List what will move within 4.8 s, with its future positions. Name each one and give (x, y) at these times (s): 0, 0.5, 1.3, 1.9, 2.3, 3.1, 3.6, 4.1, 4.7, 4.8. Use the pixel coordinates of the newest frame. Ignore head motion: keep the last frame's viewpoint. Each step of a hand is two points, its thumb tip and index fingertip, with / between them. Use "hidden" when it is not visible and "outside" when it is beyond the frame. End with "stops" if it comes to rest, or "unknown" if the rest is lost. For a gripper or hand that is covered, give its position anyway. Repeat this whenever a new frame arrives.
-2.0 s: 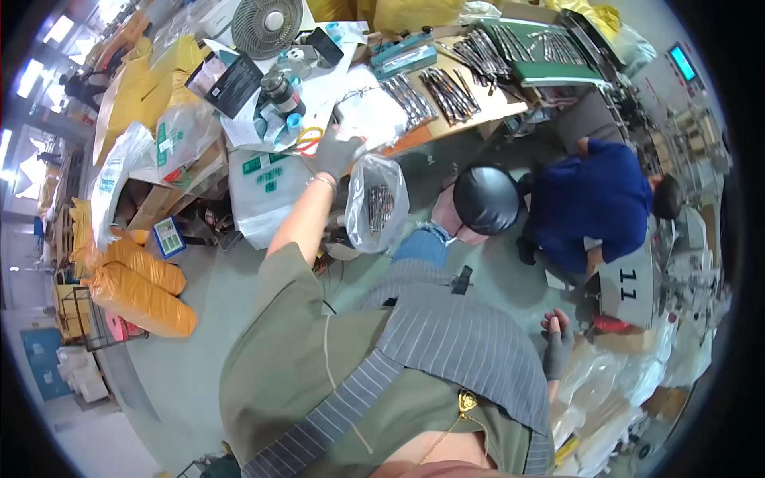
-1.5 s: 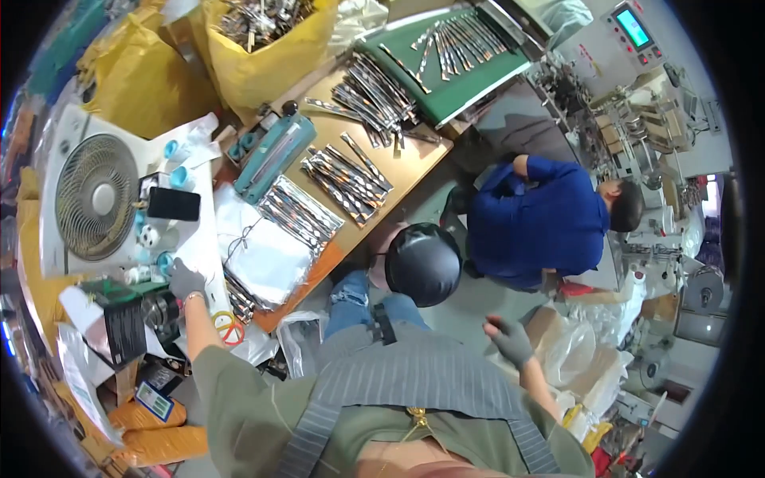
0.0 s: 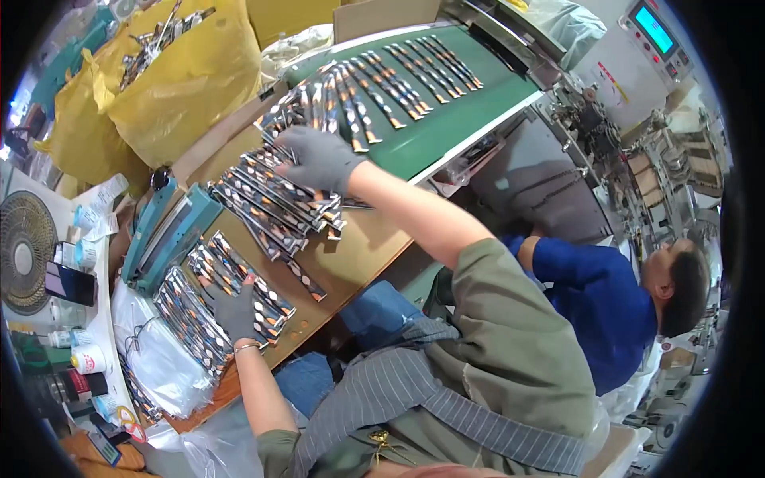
large bundle of patterned stick packets: (281, 191) (288, 172) (288, 172) (288, 172) (288, 172) (283, 187) (271, 222) (334, 313) (237, 270) (228, 280)
a few patterned stick packets: hidden hidden (237, 226) (245, 266) hidden hidden hidden hidden hidden hidden
left hand: (250, 277)/(200, 279) (250, 279)/(202, 275) (262, 249)/(287, 245) (269, 295)/(263, 288) (143, 344)/(142, 340) (245, 144)/(245, 140) (252, 204)/(242, 217) (342, 324)/(319, 313) (218, 260)/(225, 279) (206, 272)/(225, 279)
right hand: (281, 169)/(280, 145) (431, 71)/(445, 69) (381, 125)/(377, 118) (221, 261)/(225, 257) (222, 256)/(210, 214) (291, 155)/(325, 132) (265, 204)/(294, 179) (349, 310)/(341, 303) (224, 247)/(241, 238) (219, 253)/(227, 256)

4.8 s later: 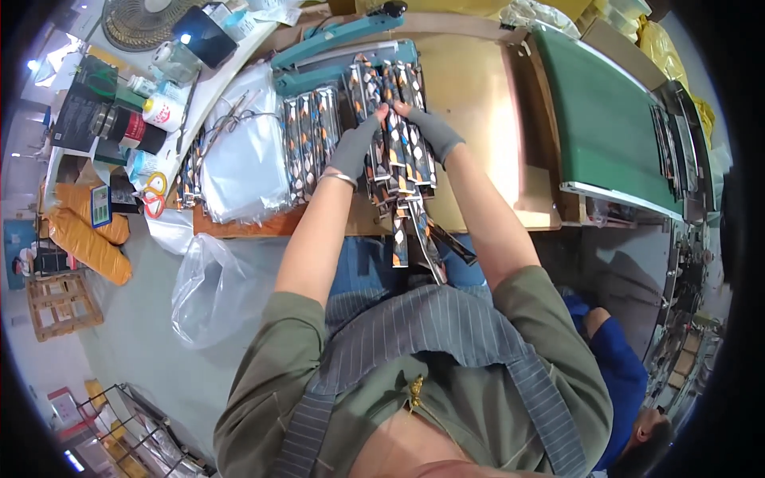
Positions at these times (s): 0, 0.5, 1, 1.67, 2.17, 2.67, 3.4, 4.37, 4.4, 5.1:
large bundle of patterned stick packets: (392, 131) (404, 223) (406, 197) (392, 189) (398, 183) (400, 172) (395, 188) (400, 137) (405, 123) (451, 173)
strip of joined patterned wrappers: (433, 239) (438, 298) (426, 278) (463, 282) (243, 230) hidden hidden hidden hidden hidden
left hand: (380, 109)/(379, 131) (396, 219)/(394, 225) (396, 179)/(328, 165) (467, 326)/(466, 323) (240, 259)/(222, 234) unknown
right hand: (399, 106)/(395, 115) (415, 199)/(411, 197) (436, 176)/(447, 161) (421, 159)/(446, 150) (423, 152)/(450, 145) (419, 205)/(448, 156) (393, 168)/(416, 147) (423, 190)/(423, 130) (424, 199)/(423, 131) (449, 191)/(434, 160)

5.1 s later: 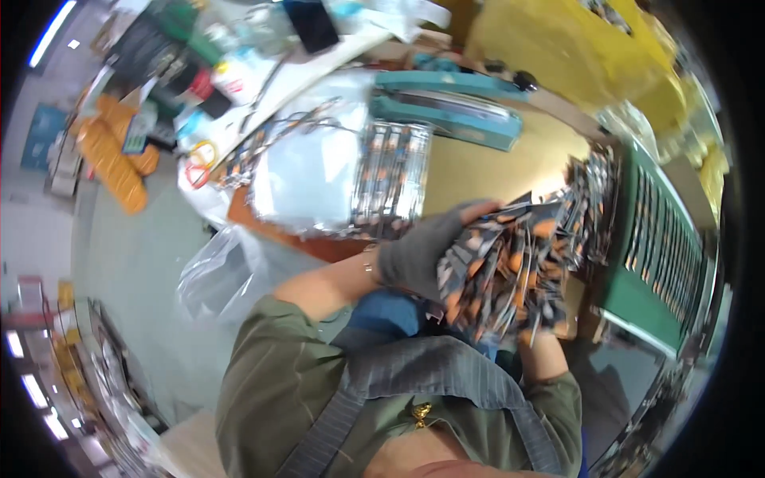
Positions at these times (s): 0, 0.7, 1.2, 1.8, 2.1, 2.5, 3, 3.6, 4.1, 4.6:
large bundle of patterned stick packets: (508, 269) (438, 308) (430, 316) (440, 304) (438, 301) (433, 299) (433, 296) (437, 296) (435, 303) (428, 300)
bundle of patterned stick packets: (592, 203) (592, 203) (592, 203) (592, 203) (592, 203) (592, 203) (592, 203) (592, 203) (592, 203) (568, 196)
single patterned stick packet: hidden hidden hidden hidden (291, 124) (303, 76) (281, 86) stops
left hand: (464, 305)/(490, 201) (442, 342)/(463, 340) (393, 377)/(398, 367) (250, 157)/(240, 155) (257, 155)/(248, 150) (284, 109)/(284, 107) (226, 149)/(224, 151) (244, 165)/(243, 172) (393, 285)/(411, 264) (545, 184)/(528, 161)
right hand: (494, 275)/(488, 234) (434, 335)/(431, 302) (431, 342)/(440, 289) (465, 280)/(477, 256) (464, 282)/(475, 258) (460, 292)/(473, 265) (459, 294)/(481, 255) (493, 292)/(514, 263) (500, 262)/(496, 255) (564, 181)/(603, 178)

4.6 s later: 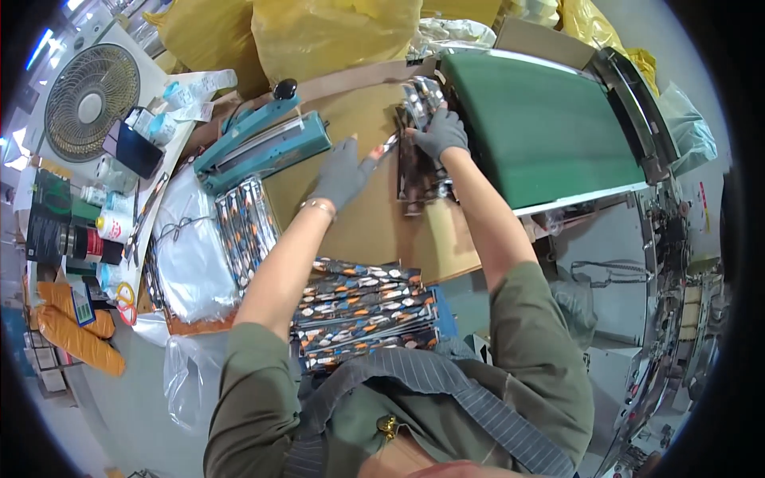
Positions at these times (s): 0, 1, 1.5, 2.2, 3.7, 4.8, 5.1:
bundle of patterned stick packets: (424, 143) (387, 172) (348, 170) (359, 345) (352, 308) (324, 176) (299, 210)
small clear plastic bag: hidden hidden hidden hidden (314, 288) (325, 166) (299, 200)
left hand: (378, 153)/(358, 143) (383, 147)/(385, 154) (366, 211)/(349, 151) (240, 267)/(243, 272) (357, 334)/(336, 332) (259, 150)/(263, 157) (252, 159)/(262, 161)
right hand: (409, 134)/(448, 104) (386, 139)/(375, 151) (337, 216)/(340, 126) (321, 263)/(316, 269) (377, 289)/(383, 274) (388, 99)/(398, 104) (323, 118)/(352, 90)

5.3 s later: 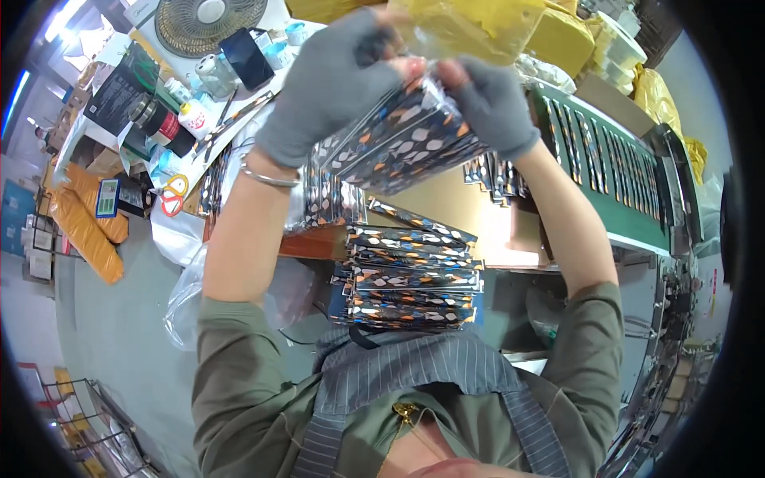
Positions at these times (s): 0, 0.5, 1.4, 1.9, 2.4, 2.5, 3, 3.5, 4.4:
filled clear bag of stick packets: (332, 197) (332, 197) (332, 197) (320, 167) (144, 315) (141, 293) (215, 344) (245, 314) hidden
bundle of patterned stick packets: (404, 137) (384, 161) (367, 157) (222, 265) hidden hidden hidden hidden hidden
small clear plastic bag: (404, 134) (383, 156) (367, 154) (219, 262) hidden hidden hidden hidden hidden
large clear plastic bag: (263, 293) (263, 293) (263, 293) (263, 293) (263, 293) (208, 326) (230, 353) (235, 321) (195, 312)
left hand: (417, 84)/(414, 73) (374, 132)/(372, 134) (359, 130)/(358, 132) (226, 255)/(216, 241) (170, 312)/(159, 311) (181, 327)/(171, 329) (202, 366)/(213, 360) (191, 368)/(200, 359) (410, 174)/(403, 160)
right hand: (432, 81)/(438, 79) (383, 38)/(395, 41) (421, 70)/(415, 82) (362, 138)/(364, 139) (174, 263)/(170, 235) (150, 277)/(153, 249) (253, 335)/(223, 323) (244, 285)/(244, 290) (577, 129)/(602, 135)

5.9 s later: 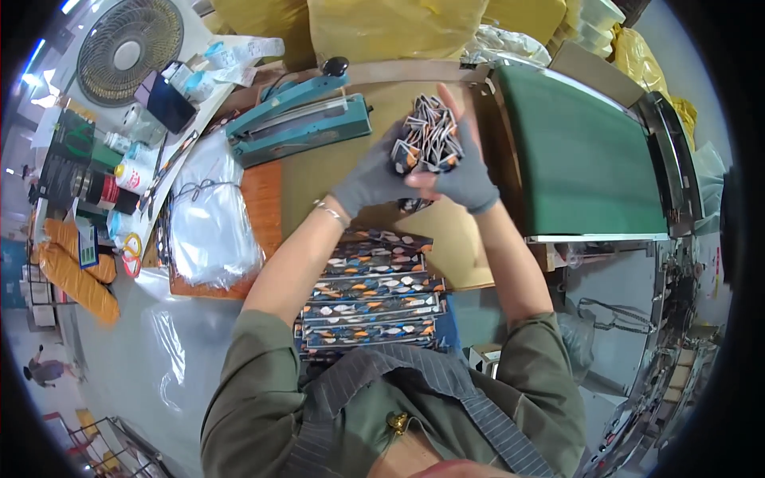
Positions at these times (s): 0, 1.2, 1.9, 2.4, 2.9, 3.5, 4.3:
bundle of patterned stick packets: (427, 143) (351, 319) (355, 327) (395, 162) (373, 138) (413, 188) (346, 177)
small clear plastic bag: hidden (244, 229) (346, 296) (392, 146) (369, 141) (414, 184) (337, 182)
left hand: (427, 201)/(431, 143) (270, 246)/(273, 247) (323, 370)/(313, 370) (381, 201)/(367, 201) (333, 100)/(322, 96) (368, 132)/(365, 141) (332, 105)/(336, 57)
right hand: (421, 188)/(438, 96) (286, 255)/(278, 236) (366, 349)/(353, 333) (408, 186)/(422, 171) (386, 78)/(395, 62) (480, 114)/(479, 117) (394, 115)/(405, 103)

